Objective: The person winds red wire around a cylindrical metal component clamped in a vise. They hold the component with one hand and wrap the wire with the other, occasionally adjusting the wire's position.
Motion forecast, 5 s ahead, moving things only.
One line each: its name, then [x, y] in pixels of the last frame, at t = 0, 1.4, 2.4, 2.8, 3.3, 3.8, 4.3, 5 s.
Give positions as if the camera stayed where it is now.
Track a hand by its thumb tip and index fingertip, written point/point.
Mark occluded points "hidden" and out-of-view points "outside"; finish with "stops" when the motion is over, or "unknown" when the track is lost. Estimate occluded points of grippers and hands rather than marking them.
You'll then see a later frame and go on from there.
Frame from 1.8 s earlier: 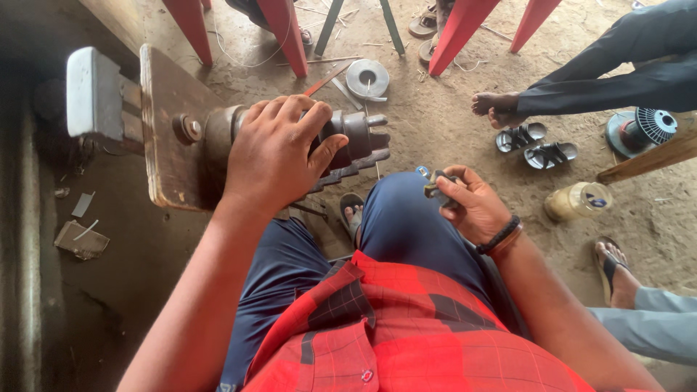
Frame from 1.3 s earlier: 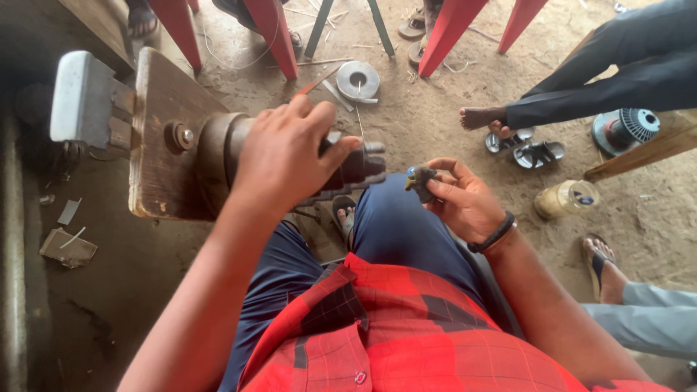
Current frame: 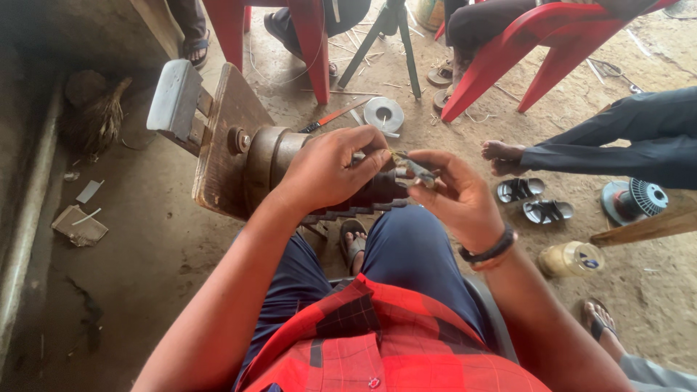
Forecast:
small dark and yellow cloth pad: [414, 172] [473, 199] [472, 233] [494, 208] outside [688, 102] [685, 59] [476, 41]
left hand: [386, 157]/[380, 149] [336, 208]/[317, 191] [326, 226]/[331, 178] [317, 226]/[328, 170] [309, 224]/[319, 171] [327, 197]/[338, 144] [351, 162]/[328, 148] [349, 79]/[361, 45]
right hand: [420, 188]/[415, 159] [473, 193]/[475, 184] [474, 219]/[473, 219] [499, 206]/[491, 193] outside [692, 87]/[677, 97] [693, 38]/[685, 44] [473, 41]/[468, 42]

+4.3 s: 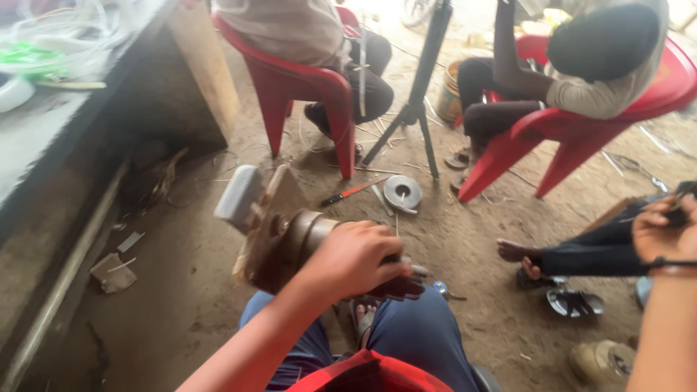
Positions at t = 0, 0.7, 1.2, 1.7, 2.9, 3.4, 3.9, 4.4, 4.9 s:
small dark and yellow cloth pad: [680, 204] [501, 188] [486, 170] [496, 169] [461, 205] [464, 219] [471, 227] [514, 250] [551, 272]
red winding wire: hidden hidden hidden hidden hidden hidden [454, 212] [467, 227] [474, 224]
left hand: [407, 275]/[389, 260] [413, 224]/[421, 201] [408, 204]/[418, 192] [417, 204]/[426, 197] [431, 204]/[442, 197] [435, 207]/[447, 200] [427, 211]/[436, 208] [415, 214]/[421, 213] [426, 207]/[431, 206]
right hand: [683, 189]/[678, 193] [498, 188]/[495, 188] [485, 167]/[477, 168] [498, 164]/[489, 164] [470, 203]/[467, 191] [471, 211]/[464, 209] [467, 221]/[465, 208] [524, 248]/[518, 239] [567, 268]/[565, 265]

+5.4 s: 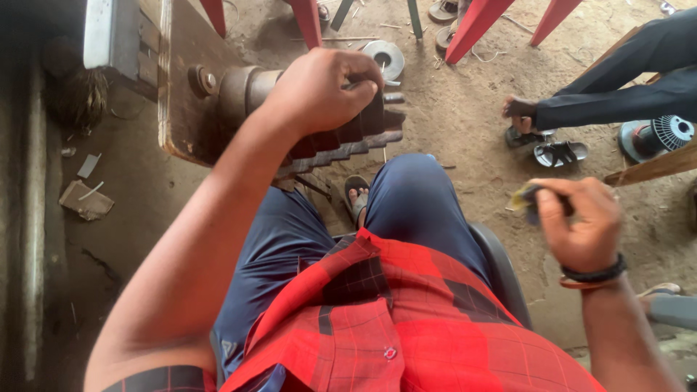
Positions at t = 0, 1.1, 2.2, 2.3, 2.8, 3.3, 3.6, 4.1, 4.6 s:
small dark and yellow cloth pad: [529, 200] [430, 98] [407, 146] [407, 155] [406, 161] [405, 169] [412, 138] [427, 81] [445, 14]
red winding wire: [446, 142] [419, 90] [409, 123] [412, 124] [418, 84] [419, 76] [419, 85] [422, 74] [417, 68]
left hand: [370, 87]/[379, 80] [386, 75]/[393, 38] [388, 69]/[404, 32] [390, 71]/[405, 36] [385, 79]/[400, 39] [383, 68]/[395, 43] [378, 80]/[394, 46] [375, 71]/[391, 37] [377, 90]/[394, 41]
right hand: [545, 189]/[539, 183] [437, 97]/[437, 90] [416, 140]/[416, 144] [416, 149]/[416, 150] [430, 72]/[417, 63] [432, 162]/[425, 155] [434, 87]/[421, 86] [425, 61]/[414, 60] outside/[466, 5]

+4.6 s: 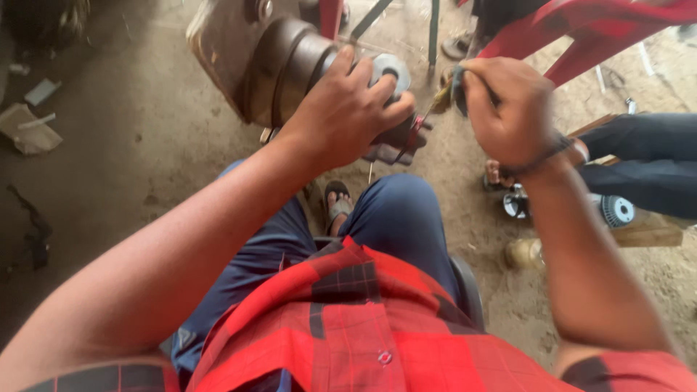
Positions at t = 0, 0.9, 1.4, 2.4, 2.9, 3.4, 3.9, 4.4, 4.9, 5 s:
small dark and yellow cloth pad: [453, 91] [369, 198] [360, 214] [371, 206] [374, 187] [419, 128] [388, 165] [388, 192] [413, 125] [404, 134]
red winding wire: [416, 130] [412, 124] [408, 116] [421, 122] [406, 129] [404, 128] [394, 124] [407, 133] [384, 143] [378, 135]
left hand: [375, 136]/[402, 99] [376, 113]/[402, 89] [372, 111]/[401, 79] [380, 111]/[411, 88] [370, 136]/[404, 93] [369, 136]/[404, 91] [359, 126]/[398, 83] [372, 128]/[408, 92] [360, 156]/[402, 109] [360, 151]/[404, 101]
right hand: [483, 90]/[473, 91] [389, 206]/[388, 199] [373, 219]/[373, 216] [402, 211]/[402, 206] [389, 196]/[402, 197] [416, 128]/[409, 116] [396, 160]/[395, 156] [394, 189]/[397, 186] [422, 127]/[415, 111] [418, 132]/[411, 119]

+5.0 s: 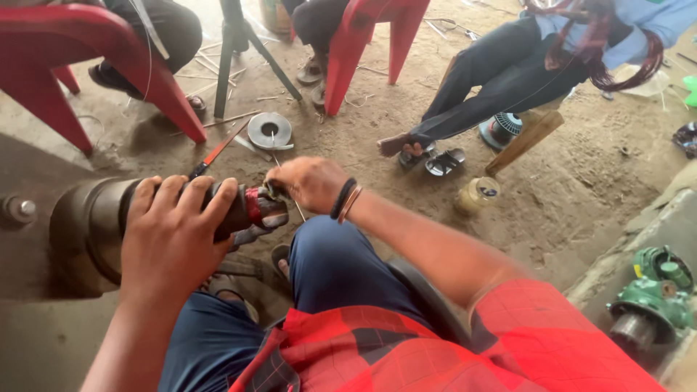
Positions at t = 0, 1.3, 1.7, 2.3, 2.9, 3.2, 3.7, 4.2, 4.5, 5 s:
right hand: [283, 182]/[271, 175] [296, 199]/[284, 185] [294, 198]/[282, 185] [294, 201]/[280, 187] [292, 201]/[279, 186] stops

